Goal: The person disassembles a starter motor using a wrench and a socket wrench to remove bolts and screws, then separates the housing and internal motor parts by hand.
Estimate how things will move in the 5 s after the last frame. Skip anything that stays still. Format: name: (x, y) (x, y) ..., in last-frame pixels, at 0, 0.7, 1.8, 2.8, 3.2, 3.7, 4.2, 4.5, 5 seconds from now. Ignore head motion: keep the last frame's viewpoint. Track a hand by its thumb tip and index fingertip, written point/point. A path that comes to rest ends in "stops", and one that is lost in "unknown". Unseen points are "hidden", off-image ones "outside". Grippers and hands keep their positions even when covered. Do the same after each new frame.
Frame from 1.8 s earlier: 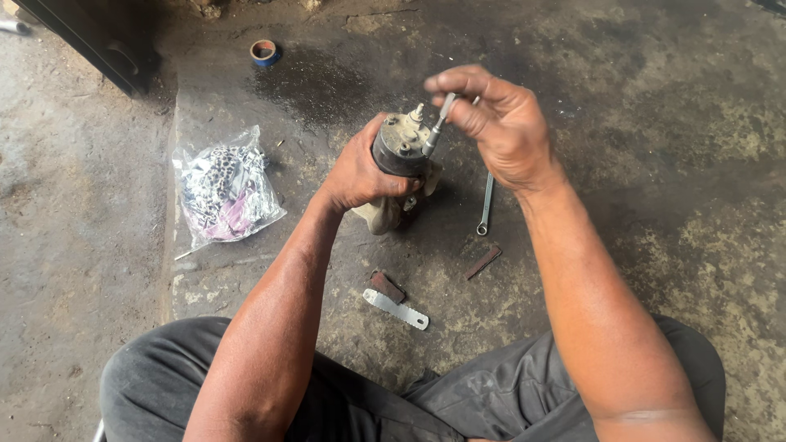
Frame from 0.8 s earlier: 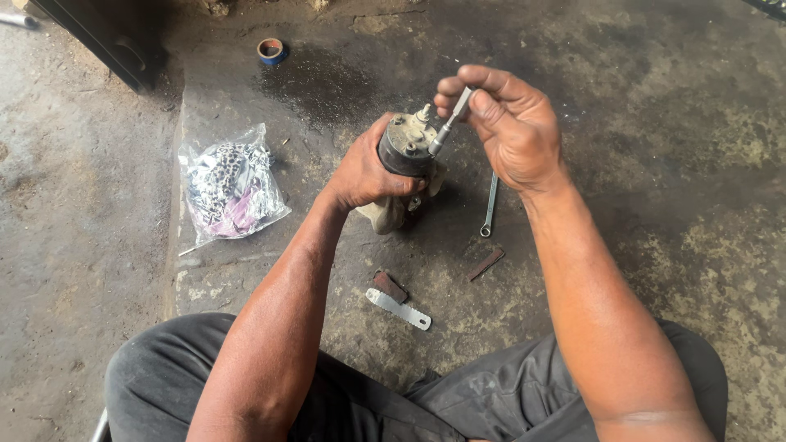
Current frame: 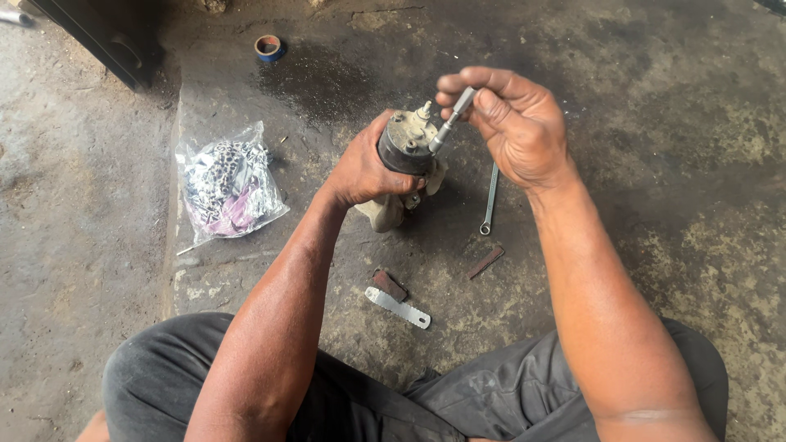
short silver socket wrench: (452, 119) (452, 116) (452, 120) (477, 96) (470, 130) (461, 141) (478, 138) (490, 136) (475, 148)
dark cylindrical motor casing: (402, 157) (402, 155) (403, 156) (403, 152) (406, 154) (403, 151) (411, 158) (411, 160) (425, 176)
motor end cap with brushes and long bolts: (410, 131) (412, 130) (412, 130) (414, 126) (417, 127) (415, 123) (424, 132) (427, 137) (450, 167)
left hand: (416, 183)/(415, 130) (419, 183)/(418, 128) (421, 184)/(419, 126) (423, 182)/(419, 122) (424, 185)/(422, 127) (422, 179)/(418, 122) (427, 188)/(428, 124) (424, 194)/(431, 131) (431, 216)/(450, 153)
right hand: (483, 103)/(473, 85) (468, 95)/(466, 71) (468, 95)/(465, 76) (503, 72)/(496, 38) (435, 141)/(449, 136) (427, 140)/(455, 150) (440, 143)/(457, 141) (464, 137)/(455, 119) (445, 152)/(441, 146)

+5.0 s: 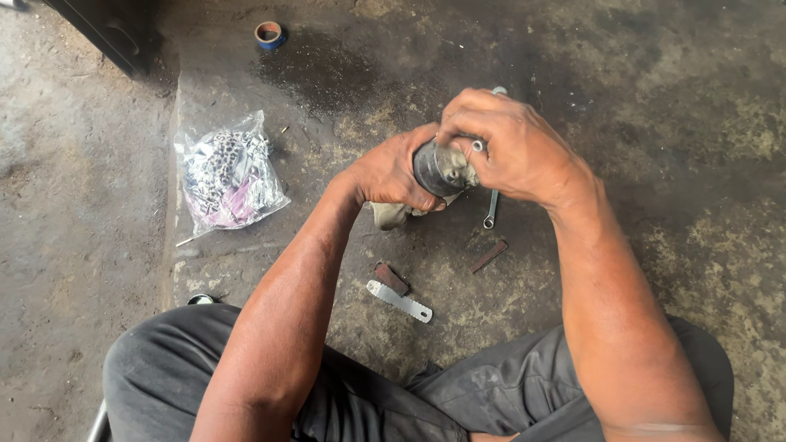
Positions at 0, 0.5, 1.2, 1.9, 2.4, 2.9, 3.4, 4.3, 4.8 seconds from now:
short silver socket wrench: (480, 144) (505, 129) (471, 202) stops
dark cylindrical motor casing: (429, 172) (428, 172) (454, 161) (615, 75) (531, 104) (462, 150) (431, 160) (413, 190) (412, 192)
motor end cap with brushes and long bolts: (454, 163) (453, 160) (491, 138) (664, 62) (586, 77) (467, 136) (503, 110) (559, 90) (533, 91)
steel armature with red windings: hidden hidden hidden hidden hidden hidden (449, 145) (437, 189) (435, 193)
conical metal starter drive housing: hidden hidden (414, 176) (369, 155) (356, 146) (364, 138) stops
khaki cloth rag: (389, 214) (389, 214) (389, 214) (389, 214) (347, 174) (342, 145) stops
left hand: (435, 213)/(454, 149) (436, 214)/(455, 144) (437, 216)/(430, 140) (378, 189)/(372, 124) (362, 173)/(359, 109) (384, 150)/(393, 105) (434, 193)/(422, 142) (407, 223)/(418, 160) (400, 210)/(416, 166)
right hand: (449, 148)/(446, 141) (483, 144)/(465, 116) (451, 168)/(480, 121) (643, 59)/(626, 45) (545, 87)/(565, 63) (439, 169)/(466, 112) (463, 127)/(485, 94) (643, 77)/(524, 94) (599, 75)/(506, 98)

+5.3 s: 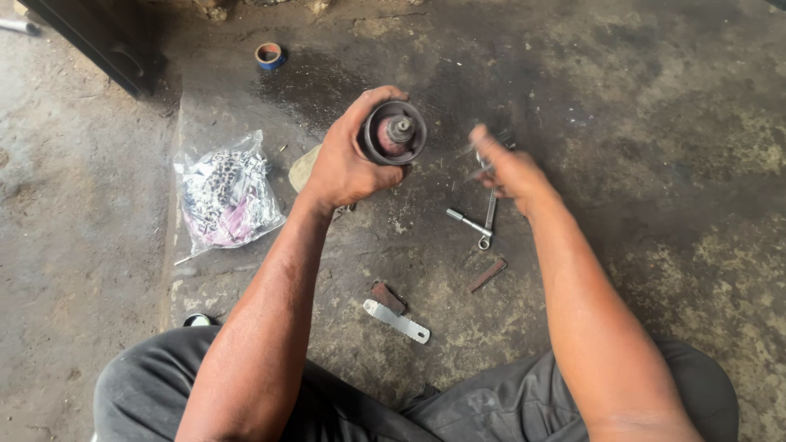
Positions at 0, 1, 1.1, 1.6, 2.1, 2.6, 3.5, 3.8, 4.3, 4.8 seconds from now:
dark cylindrical motor casing: (393, 131) (380, 115) (375, 112) (190, 72) (424, 176) (416, 134) (452, 126) (449, 137) (419, 172) (417, 166)
motor end cap with brushes and long bolts: (494, 155) (477, 163) stops
steel armature with red windings: (397, 133) (381, 125) (389, 135) (447, 146) (518, 117) (511, 146) stops
khaki cloth rag: (305, 169) (305, 169) (305, 169) (305, 169) (305, 169) (305, 169) (315, 182) (274, 98) (252, 122) (296, 159)
left hand: (402, 176)/(400, 99) (368, 93)/(352, 63) (358, 80)/(342, 59) (173, 30)/(171, 23) (445, 220)/(438, 141) (454, 164)/(409, 92) (323, 155)/(324, 141) (200, 70)/(207, 63) (174, 49)/(177, 53) (288, 190)/(263, 176)
right hand: (477, 136)/(503, 148) (421, 133)/(411, 167) (420, 135)/(412, 170) (490, 124)/(490, 157) (558, 120)/(542, 139) (424, 186)/(439, 100) (437, 149)/(468, 107) (453, 130)/(440, 125) (403, 195)/(426, 142) (397, 195)/(428, 142)

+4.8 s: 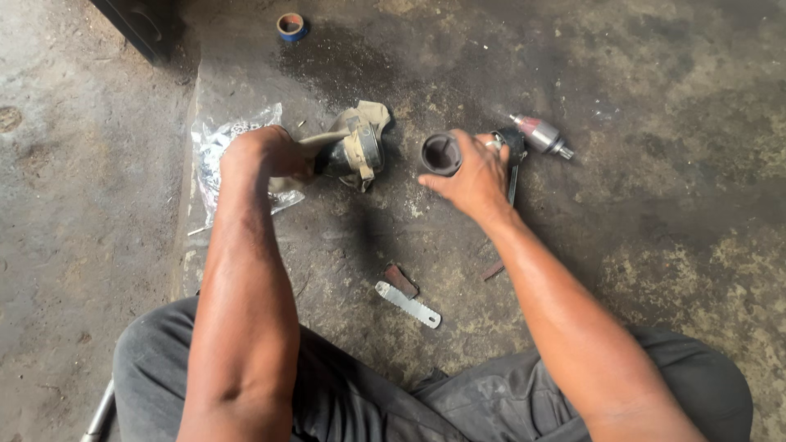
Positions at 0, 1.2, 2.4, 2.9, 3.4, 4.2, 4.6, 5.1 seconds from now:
short silver socket wrench: (484, 214) (484, 214) (483, 194) (470, 189) (455, 182) (421, 184) stops
long silver ring spanner: (513, 184) (513, 184) (492, 196) (519, 191) (508, 197) (460, 196) (466, 151) (492, 108)
dark cylindrical motor casing: (442, 155) (442, 158) (442, 158) (442, 158) (442, 158) (442, 158) (432, 151) (475, 101)
conical metal starter drive housing: (351, 155) (378, 129) (423, 192) (397, 201) (401, 198) (397, 191) (406, 194) (411, 192)
khaki cloth rag: (322, 140) (283, 199) stops
left hand: (311, 172)/(287, 156) (399, 159)/(359, 114) (406, 234)/(422, 154) (408, 196)/(387, 182) (404, 176)/(390, 166) (405, 183)/(399, 173) stops
right hand: (420, 183)/(455, 130) (525, 211)/(538, 178) (472, 208)/(484, 184) (488, 167)/(485, 175) (476, 172)/(471, 177) (423, 175)/(428, 179) (415, 164)/(451, 137) (476, 119)/(507, 75)

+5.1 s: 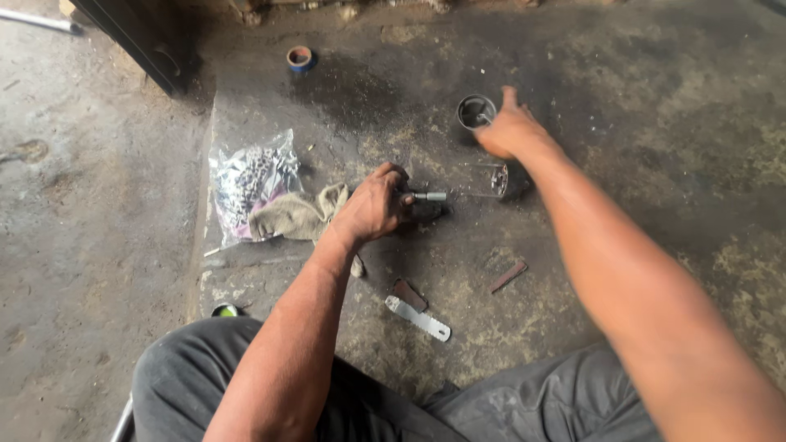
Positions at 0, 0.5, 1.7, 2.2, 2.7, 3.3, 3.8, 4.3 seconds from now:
short silver socket wrench: (425, 196) (423, 196) (422, 198) (419, 197) (421, 195) (419, 181) stops
long silver ring spanner: (491, 124) (527, 127) (482, 144) (461, 133) (460, 206) (456, 297) stops
right hand: (476, 135)/(505, 93) (524, 96)/(510, 76) (469, 152)/(462, 173) (440, 180)/(445, 173) (456, 217)/(452, 217) (434, 176)/(429, 181) (430, 180)/(432, 171) (438, 176)/(441, 183)

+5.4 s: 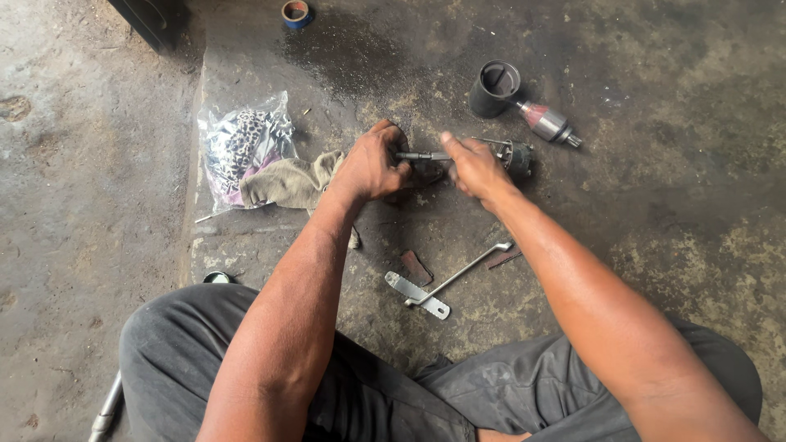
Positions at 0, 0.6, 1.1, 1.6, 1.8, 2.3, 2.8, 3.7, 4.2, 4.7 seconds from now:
short silver socket wrench: (422, 156) (423, 158) (459, 121) (505, 142) (496, 142) (478, 142) (427, 152) (420, 165) stops
small metal bolt: hidden hidden hidden (436, 121) (443, 137) (450, 145) stops
left hand: (403, 166)/(399, 148) (404, 167)/(393, 151) (405, 168)/(390, 155) (439, 130)/(437, 116) (448, 147)/(454, 87) (397, 170)/(388, 122) (395, 196)/(404, 139) (402, 182)/(405, 147) (411, 166)/(409, 151) (399, 178)/(405, 149)
right hand: (448, 147)/(450, 159) (440, 161)/(440, 147) (477, 115)/(473, 127) (485, 100)/(474, 113) (450, 128)/(445, 134) (462, 143)/(469, 137) (445, 142)/(444, 142) (440, 160)/(434, 170) (434, 162)/(440, 165) (434, 156)/(440, 185)

